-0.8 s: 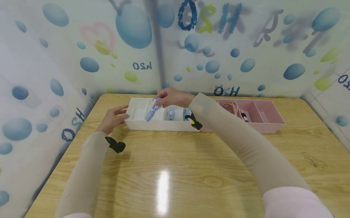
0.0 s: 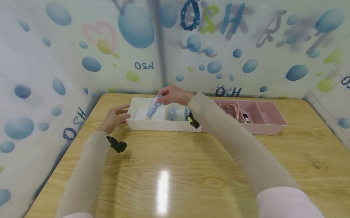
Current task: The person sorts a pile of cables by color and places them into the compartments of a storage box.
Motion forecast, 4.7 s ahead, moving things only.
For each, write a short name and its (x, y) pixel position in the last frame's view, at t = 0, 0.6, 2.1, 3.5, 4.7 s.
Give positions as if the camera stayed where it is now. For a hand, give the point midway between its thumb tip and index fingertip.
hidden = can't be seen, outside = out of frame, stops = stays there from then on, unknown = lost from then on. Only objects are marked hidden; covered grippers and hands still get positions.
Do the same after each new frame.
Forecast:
right hand: (153, 100) (153, 104) (148, 110) (148, 107) (150, 106)

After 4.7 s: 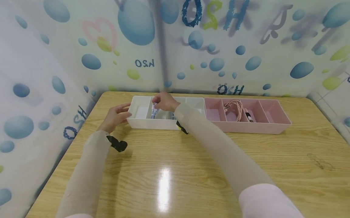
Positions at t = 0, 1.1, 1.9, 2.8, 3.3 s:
right hand: (150, 105) (150, 104) (150, 105) (162, 115) (172, 115)

